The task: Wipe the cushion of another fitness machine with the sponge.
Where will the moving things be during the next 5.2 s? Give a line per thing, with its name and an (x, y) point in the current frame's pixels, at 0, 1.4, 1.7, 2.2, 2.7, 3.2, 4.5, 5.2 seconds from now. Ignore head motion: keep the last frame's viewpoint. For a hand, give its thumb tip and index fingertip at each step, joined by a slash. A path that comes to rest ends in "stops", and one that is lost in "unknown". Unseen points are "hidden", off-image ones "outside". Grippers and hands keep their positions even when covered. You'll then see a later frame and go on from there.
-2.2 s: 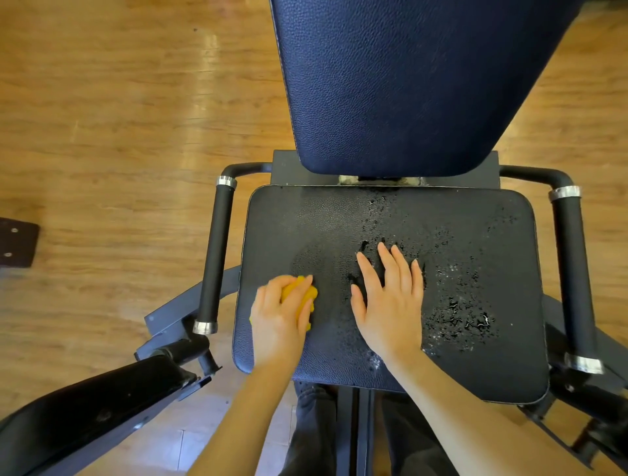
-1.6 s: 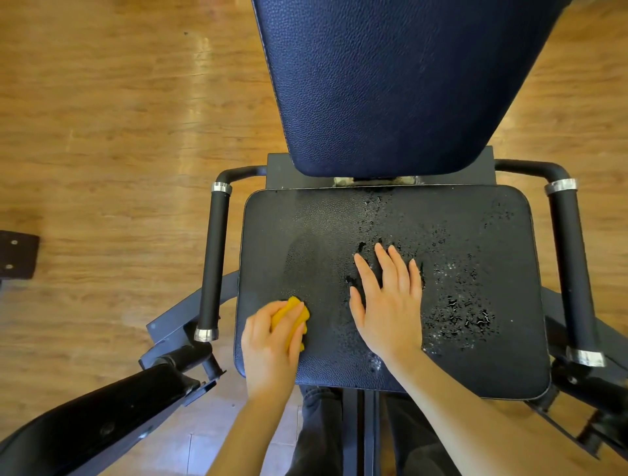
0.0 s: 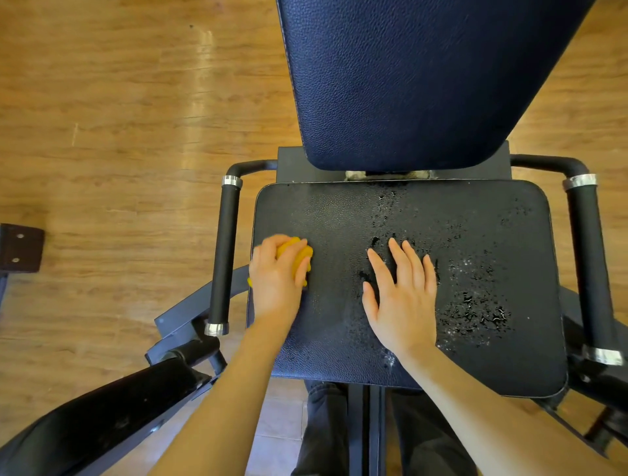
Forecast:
yellow sponge: (286, 260) (266, 260) (259, 291) (261, 339) (262, 354) (269, 353) (289, 358) (300, 364)
left hand: (308, 257)/(306, 242) (277, 258)/(277, 246) (268, 289)/(263, 272) (269, 343)/(263, 323) (272, 355)/(263, 336) (280, 352)/(270, 338) (300, 361)/(298, 343) (314, 369)/(310, 351)
right hand: (371, 278)/(378, 249) (371, 277)/(378, 250) (371, 277)/(379, 249) (370, 279)/(378, 249) (388, 309)/(392, 279) (389, 312)/(391, 280) stops

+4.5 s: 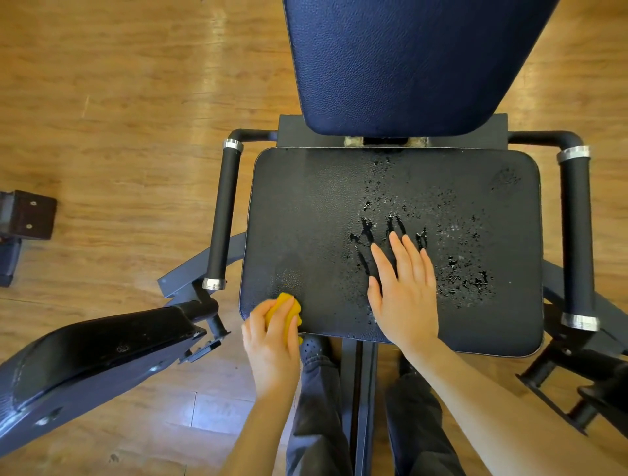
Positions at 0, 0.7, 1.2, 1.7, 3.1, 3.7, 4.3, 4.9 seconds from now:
yellow sponge: (281, 313) (291, 319) (305, 294) (316, 269) (336, 257) (352, 213) (359, 190) (362, 188)
left hand: (290, 314)/(289, 298) (303, 322)/(300, 306) (317, 294)/(315, 281) (334, 264)/(332, 253) (350, 258)/(348, 243) (321, 192)/(323, 185) (312, 194)/(311, 178) (314, 195)/(311, 177)
right hand: (375, 272)/(380, 243) (377, 274)/(381, 244) (376, 273)/(381, 243) (376, 274)/(381, 242) (376, 274)/(380, 245) (381, 219)/(386, 200) (351, 194)/(371, 163) (356, 187)/(369, 159)

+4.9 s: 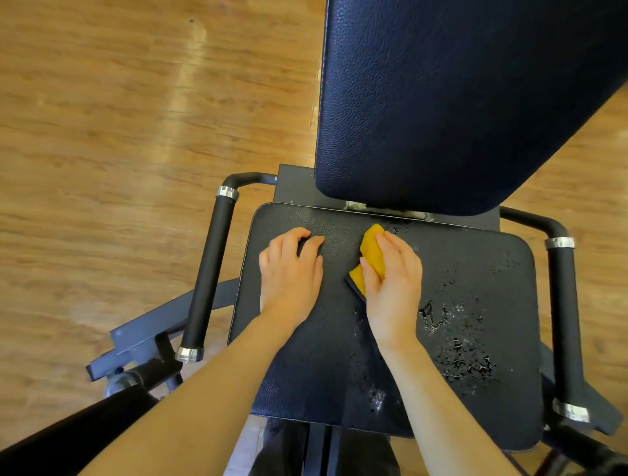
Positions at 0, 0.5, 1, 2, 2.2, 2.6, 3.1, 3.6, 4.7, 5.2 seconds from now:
yellow sponge: (371, 260) (376, 242) (373, 257) (380, 265) (384, 303) (400, 245) (397, 295) (408, 286) (437, 247) (436, 303)
right hand: (364, 258)/(380, 231) (370, 238)/(377, 219) (375, 253)/(371, 234) (378, 263)/(383, 239) (376, 300)/(382, 276) (399, 233)/(403, 217) (395, 286)/(401, 265) (401, 282)/(406, 257) (437, 229)/(439, 216) (430, 294)/(436, 274)

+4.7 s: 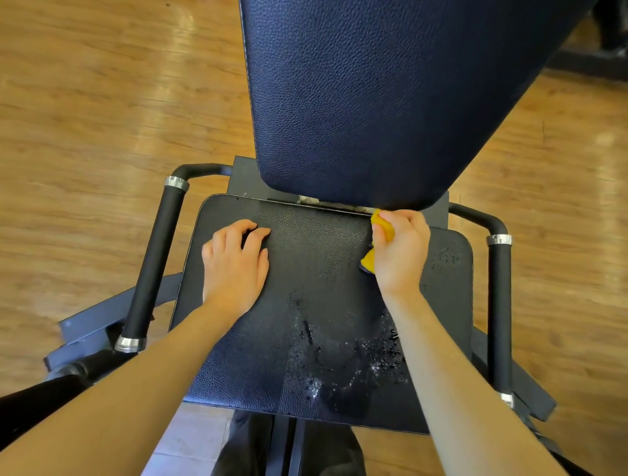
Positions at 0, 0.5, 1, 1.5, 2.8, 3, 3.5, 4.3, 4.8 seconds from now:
yellow sponge: (380, 241) (375, 295) (383, 285) (375, 318) (339, 368) (341, 327) (321, 373) (306, 342) (292, 382)
left hand: (260, 251)/(259, 232) (259, 250)/(258, 231) (259, 250)/(258, 231) (259, 305)/(257, 280) (259, 314)/(256, 283) stops
right hand: (380, 224)/(384, 212) (370, 287)/(376, 267) (379, 282)/(385, 263) (371, 308)/(381, 291) (334, 358)/(341, 340) (340, 316)/(347, 299) (317, 365)/(325, 344) (303, 332)/(312, 312) (286, 372)/(297, 353)

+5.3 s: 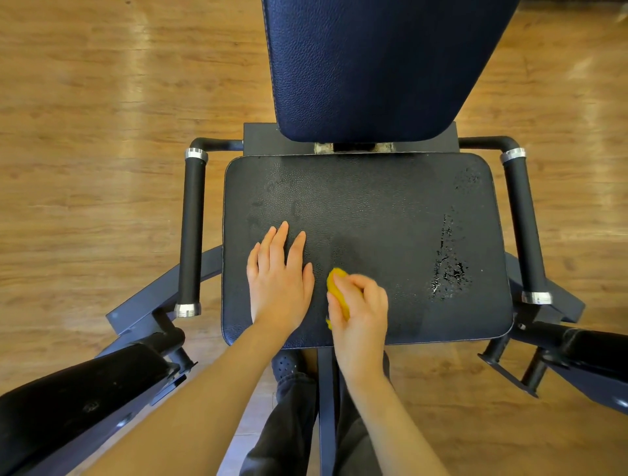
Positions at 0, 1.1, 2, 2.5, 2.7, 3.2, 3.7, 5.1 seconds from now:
yellow sponge: (338, 295) (372, 313) (414, 312) (447, 268) (449, 204) (441, 175) (443, 204) (464, 210)
left hand: (304, 260)/(294, 234) (304, 262)/(294, 234) (304, 261)/(294, 235) (337, 249)/(333, 220) (372, 215)/(371, 192) (382, 190)/(380, 170) (388, 186)/(380, 170) (391, 190)/(380, 171)
right hand: (332, 295)/(337, 272) (371, 299)/(375, 282) (411, 302)/(418, 286) (444, 255)/(448, 241) (446, 191)/(451, 178) (440, 161)/(443, 147) (438, 199)/(439, 181) (458, 204)/(461, 186)

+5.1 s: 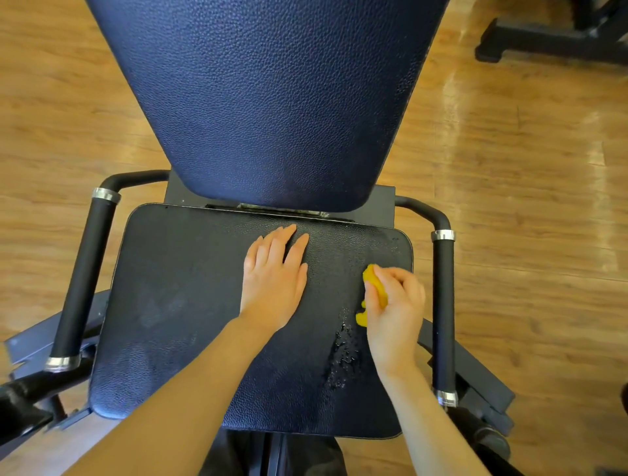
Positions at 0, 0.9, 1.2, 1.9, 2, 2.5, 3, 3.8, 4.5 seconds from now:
yellow sponge: (373, 293) (386, 242) (384, 280) (390, 304) (393, 298) (396, 311) (397, 289) (376, 339) (358, 352)
left hand: (300, 261)/(297, 236) (303, 268)/(296, 239) (303, 268)/(296, 239) (303, 268)/(296, 239) (303, 268)/(297, 239) (303, 268)/(296, 239) (303, 268)/(297, 237) (298, 274)/(298, 243) (288, 291)/(290, 259)
right hand: (369, 285)/(374, 266) (385, 230)/(388, 215) (383, 278)/(387, 258) (387, 299)/(391, 277) (390, 291)/(395, 270) (394, 308)/(400, 284) (395, 279)/(402, 261) (375, 334)/(382, 312) (355, 346)/(365, 326)

